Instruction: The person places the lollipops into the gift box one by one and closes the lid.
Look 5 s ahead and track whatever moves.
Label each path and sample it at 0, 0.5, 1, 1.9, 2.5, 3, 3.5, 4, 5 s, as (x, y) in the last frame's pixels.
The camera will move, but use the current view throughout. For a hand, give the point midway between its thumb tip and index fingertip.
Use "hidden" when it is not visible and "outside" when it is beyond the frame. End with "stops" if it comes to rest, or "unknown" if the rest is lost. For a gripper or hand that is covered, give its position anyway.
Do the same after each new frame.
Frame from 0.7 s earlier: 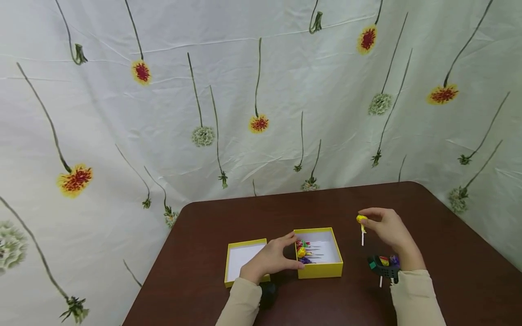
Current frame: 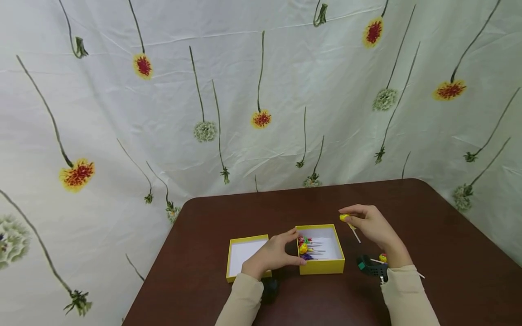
yellow and red lollipop: (345, 219) (326, 224) (311, 245) (306, 255) stops
right hand: (331, 215) (312, 223) (299, 245) (295, 255) (294, 255) (301, 247) (345, 230) (381, 239) (381, 253)

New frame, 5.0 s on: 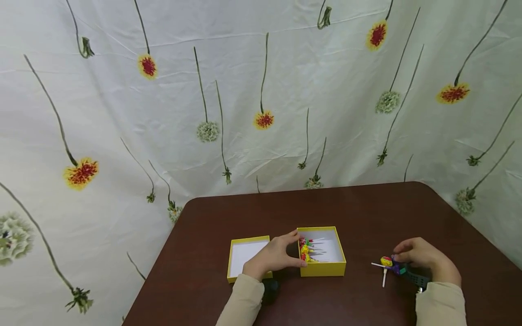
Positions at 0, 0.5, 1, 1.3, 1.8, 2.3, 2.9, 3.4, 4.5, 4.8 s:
purple lollipop: (396, 256) (396, 251) (391, 232) (375, 225) (344, 224) (323, 235) (315, 247) (313, 253) stops
right hand: (383, 256) (384, 250) (375, 229) (360, 223) (331, 222) (311, 234) (303, 249) (301, 254) stops

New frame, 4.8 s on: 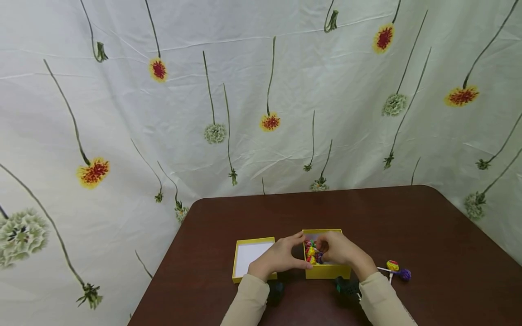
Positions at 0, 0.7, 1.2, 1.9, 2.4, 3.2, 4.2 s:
yellow and red lollipop: (392, 266) (392, 266) (392, 266) (391, 265) (389, 246) (340, 226) (324, 244)
right hand: (309, 256) (336, 238) (371, 246) (378, 263) (376, 243) (330, 226) (311, 245)

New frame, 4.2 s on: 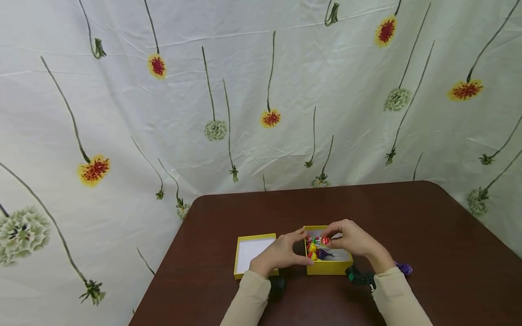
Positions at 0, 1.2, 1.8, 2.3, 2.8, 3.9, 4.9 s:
yellow and red lollipop: (325, 241) (320, 254) stops
purple lollipop: (405, 269) (405, 269) (405, 269) (405, 269) hidden hidden (397, 233)
right hand: (312, 241) (310, 254) (310, 254) (315, 249) (362, 241) unknown

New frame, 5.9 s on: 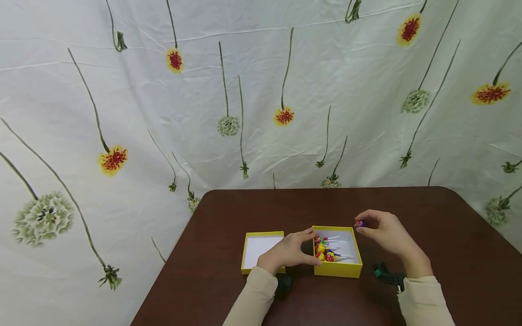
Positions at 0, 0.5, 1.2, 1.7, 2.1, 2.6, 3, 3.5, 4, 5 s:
purple lollipop: (360, 225) (336, 237) (329, 246) stops
yellow gift box lid: (263, 252) (263, 252) (263, 252) (263, 252) (263, 252) (263, 252) (263, 252) (264, 252) (265, 252) (287, 214)
right hand: (345, 225) (322, 236) (316, 247) (316, 248) (315, 248) (312, 240) (279, 248) (269, 259) (270, 260) (300, 212)

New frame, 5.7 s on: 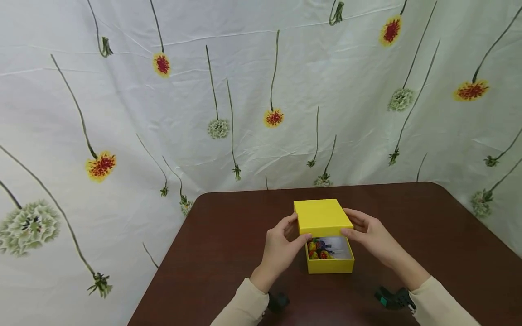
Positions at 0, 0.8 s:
yellow gift box lid: (322, 217) (328, 240)
left hand: (294, 223) (302, 250)
right hand: (330, 217) (333, 243)

